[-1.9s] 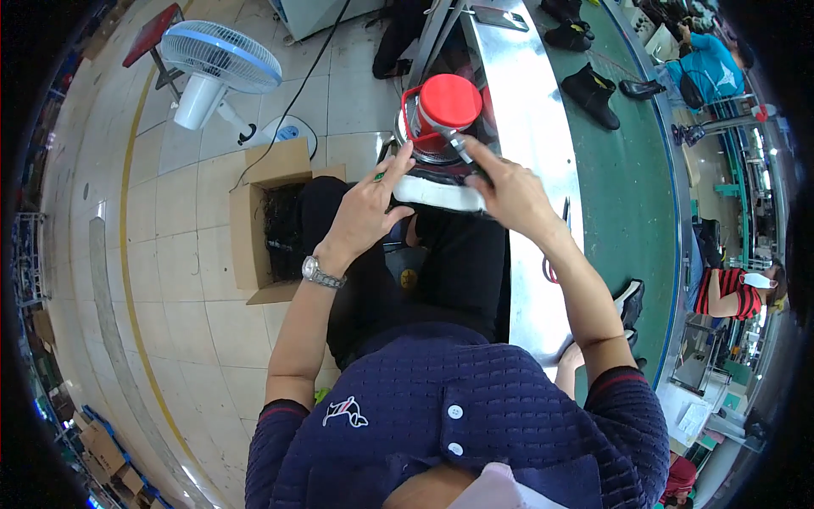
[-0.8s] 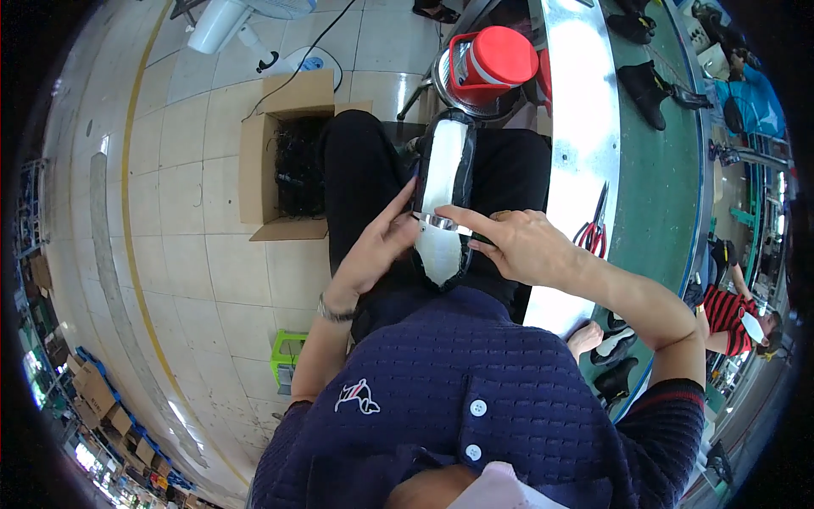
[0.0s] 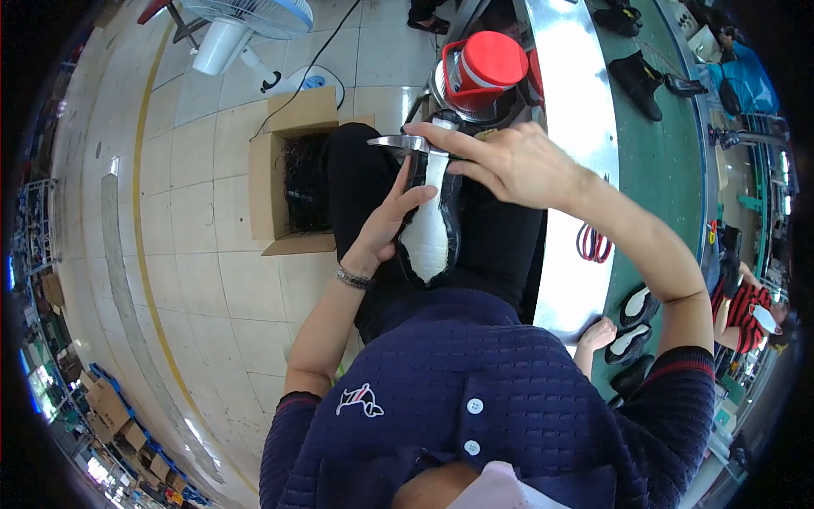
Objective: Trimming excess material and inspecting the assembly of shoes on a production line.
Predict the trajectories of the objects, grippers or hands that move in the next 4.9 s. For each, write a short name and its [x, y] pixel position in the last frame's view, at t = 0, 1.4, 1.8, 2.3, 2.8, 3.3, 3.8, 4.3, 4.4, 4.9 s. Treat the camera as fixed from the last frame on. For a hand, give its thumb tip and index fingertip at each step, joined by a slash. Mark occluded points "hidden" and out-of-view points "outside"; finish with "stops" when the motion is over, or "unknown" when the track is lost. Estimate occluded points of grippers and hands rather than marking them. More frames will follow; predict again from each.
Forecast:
black ankle boot with white insole: [430, 204] [413, 194] [409, 200] [430, 206] [440, 202] [444, 202] [441, 201] [435, 203] [437, 204] [440, 196]
green-handled lasting pliers: [426, 146] [726, 409] [751, 342] [439, 176] [448, 251] [451, 253] [414, 238] [455, 237] [481, 237] [416, 280]
left hand: [434, 189]/[416, 156] [379, 210]/[379, 210] [403, 193]/[414, 174] [430, 215]/[414, 167] [395, 202]/[429, 191] [433, 229]/[418, 182] [440, 258]/[415, 185] [388, 234]/[416, 194] [393, 231]/[414, 194] [417, 236]/[410, 200]
right hand: [454, 167]/[418, 120] [739, 413]/[736, 410] [749, 344]/[761, 328] [473, 201]/[445, 150] [491, 260]/[444, 228] [490, 275]/[442, 240] [458, 244]/[409, 208] [497, 237]/[443, 217] [503, 240]/[439, 244] [472, 283]/[410, 261]

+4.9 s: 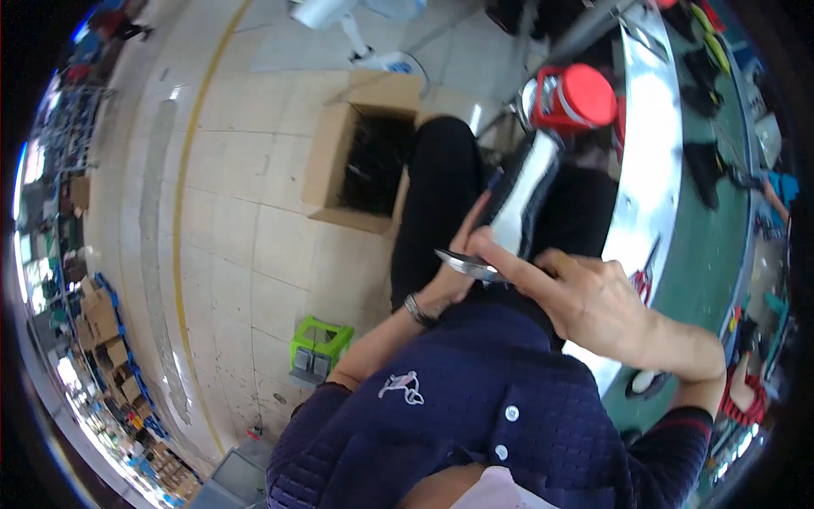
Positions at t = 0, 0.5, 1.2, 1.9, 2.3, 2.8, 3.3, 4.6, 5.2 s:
black ankle boot with white insole: [519, 204] [511, 201] [490, 204] [499, 220] [512, 253] [503, 254] [543, 202] [529, 226] [586, 220]
green-handled lasting pliers: [490, 271] [497, 268] [537, 234] [652, 192] [603, 298] [588, 300] [586, 284] [634, 333] [634, 333]
left hand: [489, 234]/[487, 200] [504, 291]/[485, 202] [487, 298]/[487, 243] [541, 247]/[523, 168] [517, 300]/[526, 195] [564, 234]/[546, 213] [575, 225]/[546, 197] [561, 233]/[553, 216] [583, 156]/[602, 170]
right hand: [538, 289]/[493, 250] [527, 296]/[478, 264] [539, 256]/[504, 206] [607, 220]/[611, 187] [580, 300]/[565, 303] [564, 291]/[542, 315] [573, 282]/[580, 294] [563, 215]/[562, 208] [612, 298]/[627, 262]

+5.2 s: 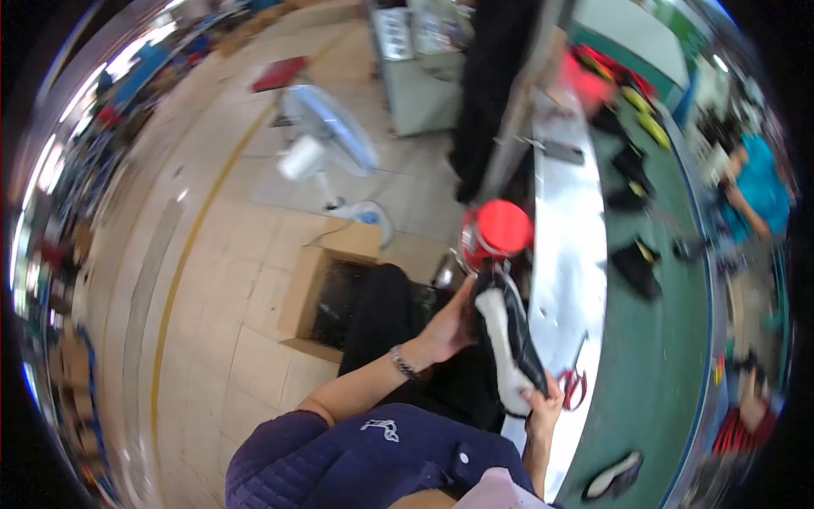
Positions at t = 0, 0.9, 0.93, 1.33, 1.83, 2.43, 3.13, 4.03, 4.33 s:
black ankle boot with white insole: [507, 337] [628, 415] stops
black ankle boot with white insole: [637, 268] [642, 277] [642, 278] [628, 311] [456, 352] [388, 319] [427, 330] [431, 335] [432, 335]
green-handled lasting pliers: [554, 422] [554, 422] [554, 422] [554, 422] [545, 421] [535, 420] [482, 344] [445, 280] [430, 231]
left hand: [464, 282]/[492, 289] [475, 329]/[483, 331] [471, 328]/[479, 330] [491, 352]/[503, 315] [439, 394]/[452, 318] [382, 358]/[381, 327] [435, 307]/[425, 288] [436, 269]/[441, 265] [436, 275]/[438, 267]
right hand: [520, 395]/[536, 362] [623, 247]/[634, 248] [623, 248]/[631, 252] [670, 289]/[666, 295] [496, 304]/[489, 288] [522, 433]/[546, 413] [495, 377]/[501, 350] [465, 320]/[466, 284] [458, 283]/[457, 235]

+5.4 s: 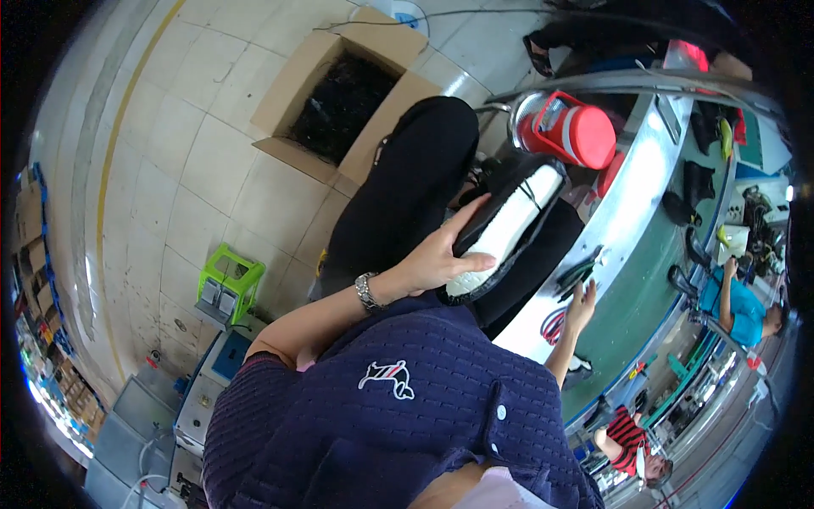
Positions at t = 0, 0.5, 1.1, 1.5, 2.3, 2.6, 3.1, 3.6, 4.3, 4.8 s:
black ankle boot with white insole: [505, 229] [490, 199] [490, 221] [493, 221] [519, 238] [513, 242] [556, 236] [577, 207] [569, 219] [571, 214]
green-handled lasting pliers: [579, 274] [580, 274] [580, 274] [580, 274] hidden hidden [575, 305] [591, 269] [626, 255] [620, 245]
red-handled scissors: [556, 323] [557, 320] [557, 322] [521, 291] hidden hidden [560, 339] stops
left hand: [495, 265]/[487, 198] [484, 197]/[464, 176] [503, 226]/[493, 170] [513, 211]/[528, 168] [552, 181]/[551, 168] [421, 101]/[420, 72] [563, 260]/[574, 234] [594, 189]/[581, 163] [544, 231]/[581, 211] [548, 227]/[582, 205]
right hand: [578, 287]/[591, 283] [553, 321]/[561, 326] [561, 351]/[503, 322] [497, 286]/[478, 306] [566, 254]/[582, 248] [576, 247]/[592, 246] [578, 302]/[573, 291] [588, 277]/[599, 248] [605, 262]/[628, 235] [609, 243]/[626, 223]

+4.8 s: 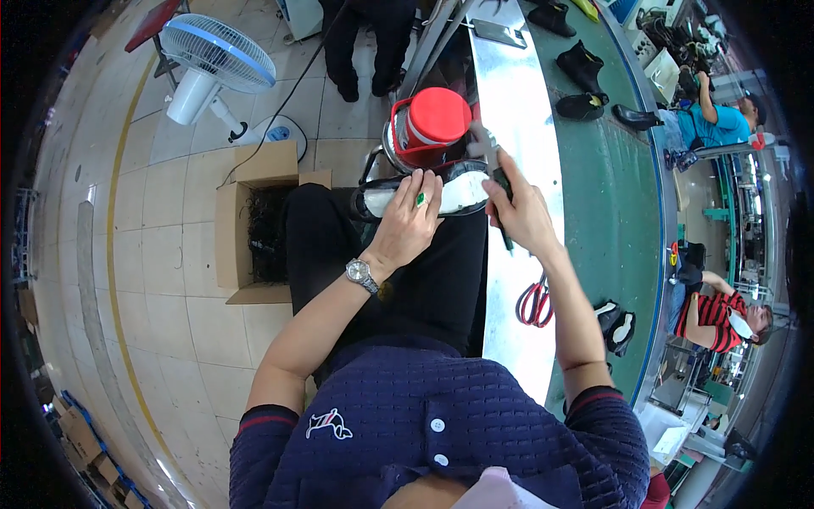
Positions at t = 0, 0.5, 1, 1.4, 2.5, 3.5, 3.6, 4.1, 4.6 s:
black ankle boot with white insole: [426, 196] [423, 193] [422, 188] [413, 186] [401, 245] [371, 246] [370, 244] [367, 243] [376, 218]
green-handled lasting pliers: [496, 178] [465, 177] [444, 180] [424, 184] [433, 214] [394, 208] [388, 206] [382, 203] [400, 197]
left hand: [434, 218]/[438, 179] [435, 215]/[437, 183] [407, 209]/[405, 178] [394, 216]/[384, 171] [373, 263]/[353, 211] [362, 242]/[360, 255] [363, 240]/[361, 251] [361, 239]/[361, 247] [373, 244]/[376, 230]
right hand: [485, 186]/[494, 155] [466, 205]/[463, 163] [452, 203]/[450, 156] [429, 209]/[423, 162] [430, 240]/[431, 212] [424, 244]/[390, 211] [415, 244]/[379, 212] [417, 243]/[380, 214] [431, 239]/[409, 210]

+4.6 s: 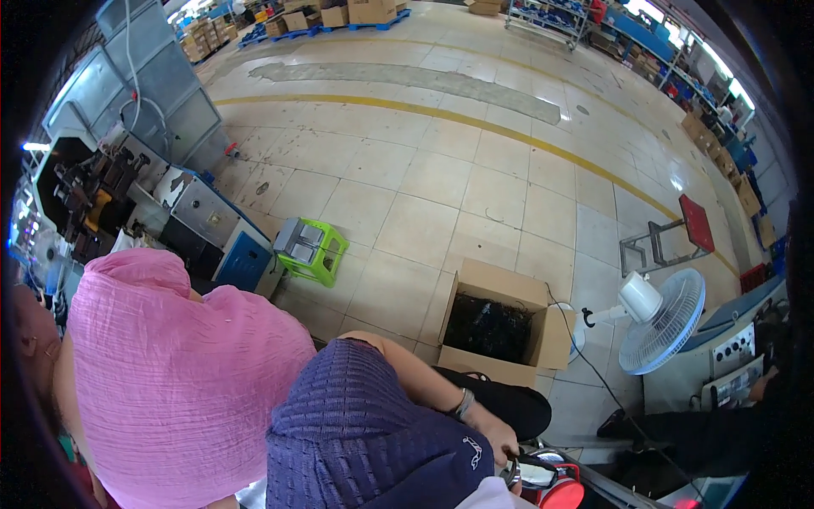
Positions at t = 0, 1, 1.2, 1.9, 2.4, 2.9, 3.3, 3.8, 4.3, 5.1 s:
black ankle boot with white insole: [530, 476] [528, 473] [529, 473] [489, 469] [496, 472] [498, 471] [498, 473] [497, 470] [499, 467] [492, 465]
green-handled lasting pliers: [514, 471] hidden hidden [535, 489] [520, 482] [484, 487] [487, 484] [497, 462] [468, 452] [541, 472]
left hand: [506, 464]/[508, 462] [521, 475]/[537, 467] [520, 476]/[536, 470] [510, 478]/[528, 464] [501, 479]/[523, 461] [512, 448]/[513, 458] [500, 466]/[515, 454] [463, 473]/[479, 465] [461, 469]/[467, 464] [453, 470]/[462, 465]
right hand: [482, 494]/[508, 481] [537, 494]/[566, 482] [527, 493]/[557, 479] [518, 500]/[556, 486] [503, 495]/[542, 476] outside/[500, 481] outside/[501, 480] [479, 489]/[514, 467] [462, 488]/[497, 462] [510, 492]/[548, 479]

